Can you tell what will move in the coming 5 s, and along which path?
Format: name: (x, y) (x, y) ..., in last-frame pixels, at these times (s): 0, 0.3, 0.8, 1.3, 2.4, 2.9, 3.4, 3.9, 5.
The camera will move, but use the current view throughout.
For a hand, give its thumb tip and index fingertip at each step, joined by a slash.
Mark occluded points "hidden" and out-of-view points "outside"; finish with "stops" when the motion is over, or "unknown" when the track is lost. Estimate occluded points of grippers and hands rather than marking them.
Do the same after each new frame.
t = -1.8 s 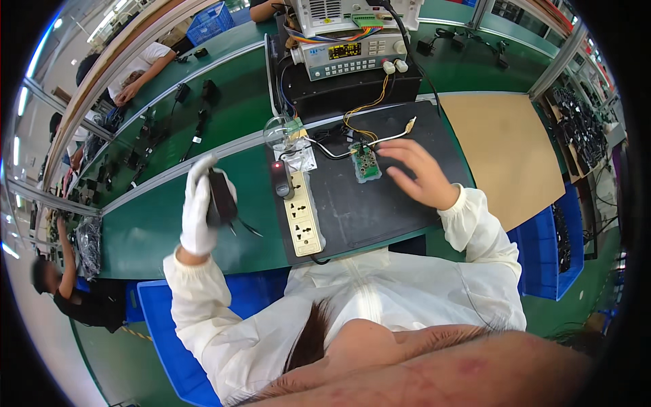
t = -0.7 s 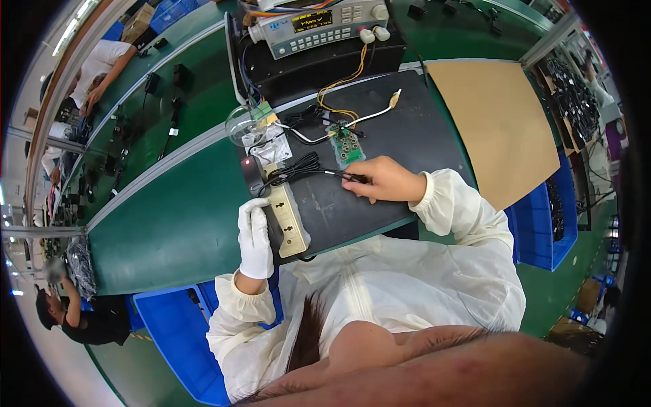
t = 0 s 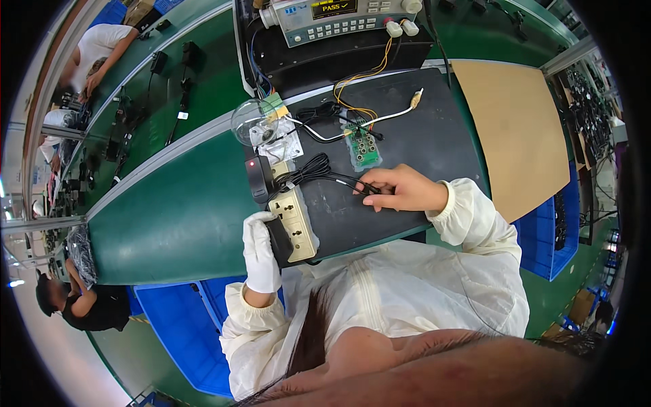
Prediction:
black power adapter with cable: (259, 179) (259, 179) (259, 179) (258, 174) (207, 224) (238, 184) (267, 179) (480, 57) hidden
black power adapter with cable: (278, 240) (279, 231) (267, 227) stops
left hand: (258, 222)/(274, 218) (265, 211)/(280, 209) (261, 196)/(260, 186) (288, 176)/(257, 141) (209, 237)/(203, 174) (224, 147)/(259, 65) (301, 141)/(266, 59) (180, 168)/(166, 156) (148, 141)/(140, 147)
right hand: (371, 201)/(363, 192) (374, 187)/(368, 174) (386, 143)/(382, 134) (367, 136)/(361, 124) (367, 133)/(355, 128) (341, 148)/(326, 115) (373, 128)/(336, 110) (486, 52)/(476, 46) (404, 135)/(400, 131)

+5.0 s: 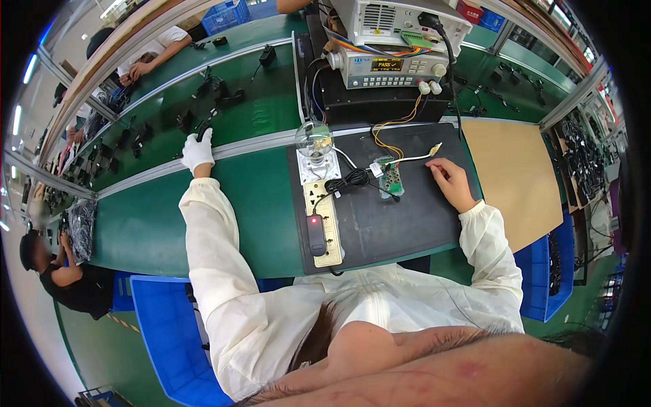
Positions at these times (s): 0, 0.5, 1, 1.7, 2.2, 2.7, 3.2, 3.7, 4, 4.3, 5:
black power adapter with cable: (316, 234) (316, 234) (316, 234) (316, 234) (316, 234) (316, 234) (316, 234) (308, 234) (300, 240) (306, 250) (285, 259)
black power adapter with cable: (186, 122) (251, 189) (331, 220) (270, 182) (301, 192) (304, 187) stops
left hand: (211, 132)/(198, 136) (189, 131)/(208, 122) (306, 170)/(291, 119) (285, 169)/(276, 138) (294, 171)/(302, 160) (299, 166)/(305, 161) (293, 180)/(298, 171) (332, 242)/(316, 207) (327, 241)/(314, 218) (331, 252)/(315, 232) (312, 275)/(291, 241)
right hand: (436, 166)/(433, 164) (401, 165)/(387, 147) (337, 201)/(317, 169) (388, 171)/(364, 170) (406, 139)/(399, 151) (394, 173)/(391, 161) (399, 159)/(394, 150) (392, 168)/(390, 155) (394, 166)/(393, 158) (396, 165)/(395, 157) (391, 162)/(389, 154)

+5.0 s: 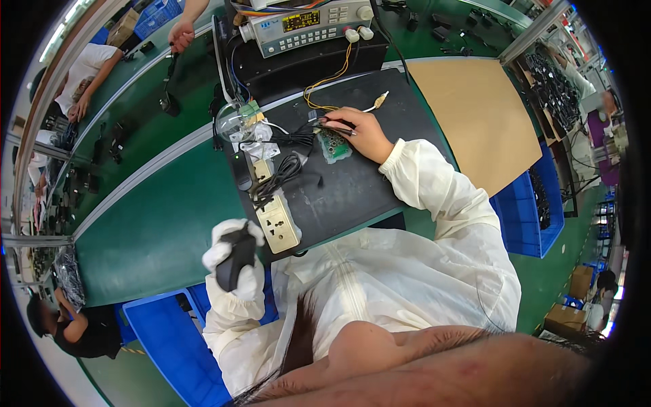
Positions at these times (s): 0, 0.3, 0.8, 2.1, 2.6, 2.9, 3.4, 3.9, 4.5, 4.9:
black power adapter with cable: (235, 260) (198, 311) (212, 319) (444, 24) hidden hidden hidden hidden hidden hidden
black power adapter with cable: hidden hidden hidden hidden (197, 70) (182, 141) (194, 228) (196, 240) (227, 272) (235, 250)
left hand: (260, 275)/(227, 246) (228, 332)/(179, 316) (246, 345)/(191, 338) (222, 121)/(206, 110) (179, 145)/(182, 134) (166, 213)/(163, 188) (255, 231)/(236, 206) (221, 219)/(215, 207) (215, 251)/(227, 225) (231, 224)/(219, 201)
right hand: (330, 126)/(327, 117) (330, 126)/(327, 117) (340, 129)/(332, 119) (436, 21)/(441, 16) (413, 18)/(412, 10) (346, 76)/(331, 77) (281, 229)/(270, 241) (342, 202)/(312, 204) (354, 138)/(325, 145) (351, 172)/(329, 176)

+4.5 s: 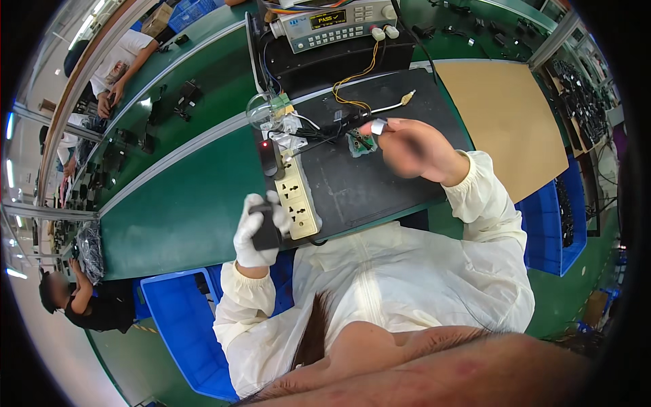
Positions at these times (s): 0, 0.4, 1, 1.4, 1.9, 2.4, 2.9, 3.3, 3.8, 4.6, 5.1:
black power adapter with cable: (269, 158) (269, 158) (269, 158) (269, 158) (253, 171) (244, 169) (220, 183) (167, 229) (246, 397) (462, 190) (442, 38)
black power adapter with cable: (265, 227) (274, 212) (270, 216) (271, 221) stops
left hand: (252, 217)/(266, 195) (269, 196)/(259, 175) (279, 200)/(244, 178) (281, 194)/(249, 165) (288, 178)/(263, 140) (291, 185)/(261, 141) (275, 189)/(232, 160) (254, 203)/(195, 210) (249, 340)/(252, 274) (290, 241)/(265, 211) (223, 161)/(205, 152)
right hand: (389, 120)/(363, 126) (386, 151)/(366, 154) (391, 128)/(386, 120) (392, 125)/(384, 110) (357, 133)/(352, 122) (360, 124)/(356, 118) (354, 130)/(346, 118) (358, 138)/(343, 123) (366, 263)/(329, 205) (477, 149)/(433, 153) (443, 31)/(443, 38)

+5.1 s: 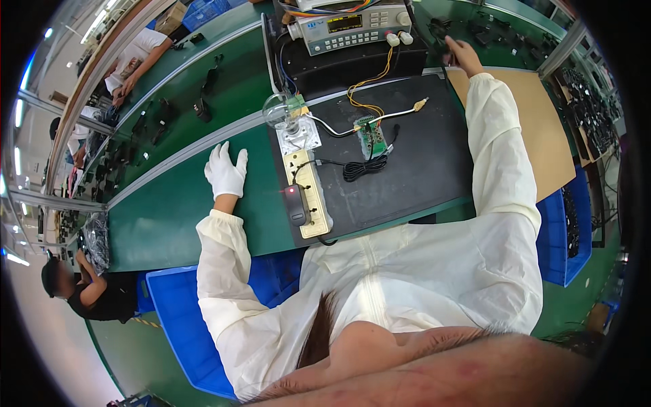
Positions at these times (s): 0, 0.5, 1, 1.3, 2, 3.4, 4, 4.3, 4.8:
black power adapter with cable: (295, 205) (295, 205) (295, 205) (295, 205) (295, 205) (295, 205) (285, 230) (233, 271) (202, 300)
black power adapter with cable: (201, 110) (201, 110) (197, 120) (208, 155) (250, 168) (285, 167) stops
left hand: (245, 153)/(227, 144) (236, 124)/(223, 113) (204, 122)/(196, 118) (193, 143)/(210, 133) (229, 141)/(248, 133) (269, 193)/(272, 177) (314, 234)/(287, 202) (249, 305)/(216, 259) (202, 341)/(171, 303)
right hand: (448, 39)/(448, 45) (464, 63)/(452, 62) (425, 114)/(421, 114) (430, 112)/(426, 108) (369, 156)/(363, 179) (382, 135)/(378, 124) (376, 128)/(373, 116) (375, 130)/(373, 119) (374, 138)/(370, 119)

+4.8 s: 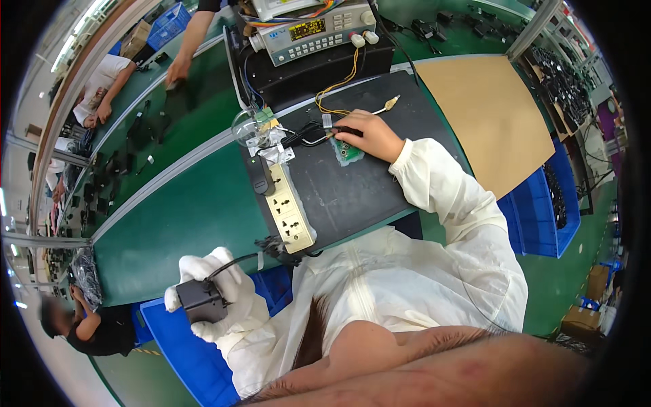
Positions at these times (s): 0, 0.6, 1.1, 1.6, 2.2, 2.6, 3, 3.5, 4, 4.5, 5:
black power adapter with cable: (201, 301) (279, 267) (415, 117) (439, 28) hidden hidden hidden hidden hidden hidden hidden
black power adapter with cable: (260, 175) (260, 175) (260, 175) (260, 175) (264, 175) (239, 181) (364, 168) (449, 22) hidden hidden hidden
left hand: (207, 342)/(174, 306) (326, 300)/(290, 281) (330, 233)/(302, 196) (287, 204)/(247, 177) (291, 186)/(253, 150) (269, 184)/(237, 157) (351, 216)/(340, 175) (243, 192)/(222, 176) (214, 183)/(195, 172) (175, 143)/(152, 146) (172, 130)/(156, 125)
right hand: (341, 135)/(336, 119) (354, 230)/(331, 221) (428, 113)/(395, 101) (430, 21)/(441, 18) (347, 132)/(343, 123) (331, 136)/(327, 129) (369, 186)/(351, 142) (441, 24)/(450, 13) (433, 39)/(430, 30) (387, 191)/(377, 198) (381, 185)/(375, 189)

